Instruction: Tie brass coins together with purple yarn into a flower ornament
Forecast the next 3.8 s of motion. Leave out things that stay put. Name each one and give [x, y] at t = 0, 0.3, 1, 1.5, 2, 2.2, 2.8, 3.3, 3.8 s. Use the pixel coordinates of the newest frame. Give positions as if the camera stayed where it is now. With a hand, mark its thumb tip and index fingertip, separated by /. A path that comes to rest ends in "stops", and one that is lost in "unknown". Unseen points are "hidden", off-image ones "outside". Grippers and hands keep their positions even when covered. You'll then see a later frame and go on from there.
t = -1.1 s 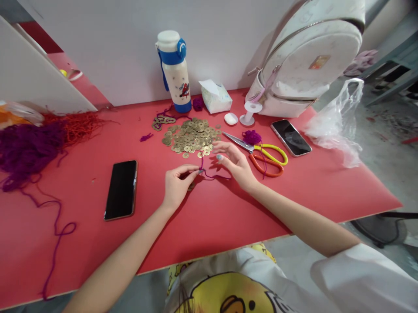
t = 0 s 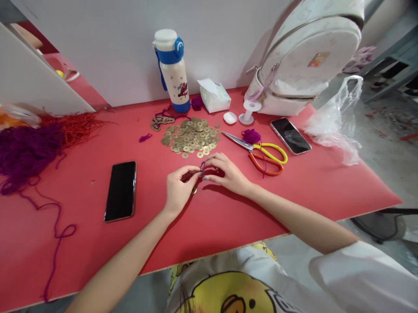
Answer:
brass coins strung on purple yarn: [199, 177] [201, 176] [203, 177] [204, 178] [198, 179] [197, 180] [201, 183] [201, 182] [203, 187]
left hand: [202, 173]/[201, 173] [207, 176]/[200, 173] [207, 177]/[201, 173] [207, 176]/[206, 174] [200, 170]/[198, 172] [200, 171]/[198, 172] [208, 177]/[203, 183] [205, 174]/[203, 178] [210, 181]/[207, 185]
right hand: [202, 177]/[202, 172] [204, 173]/[204, 173] [207, 170]/[210, 173] [217, 155]/[219, 159] [210, 167]/[213, 167] [201, 181]/[203, 177] [208, 172]/[206, 177] [204, 178]/[206, 180] [212, 162]/[214, 171]

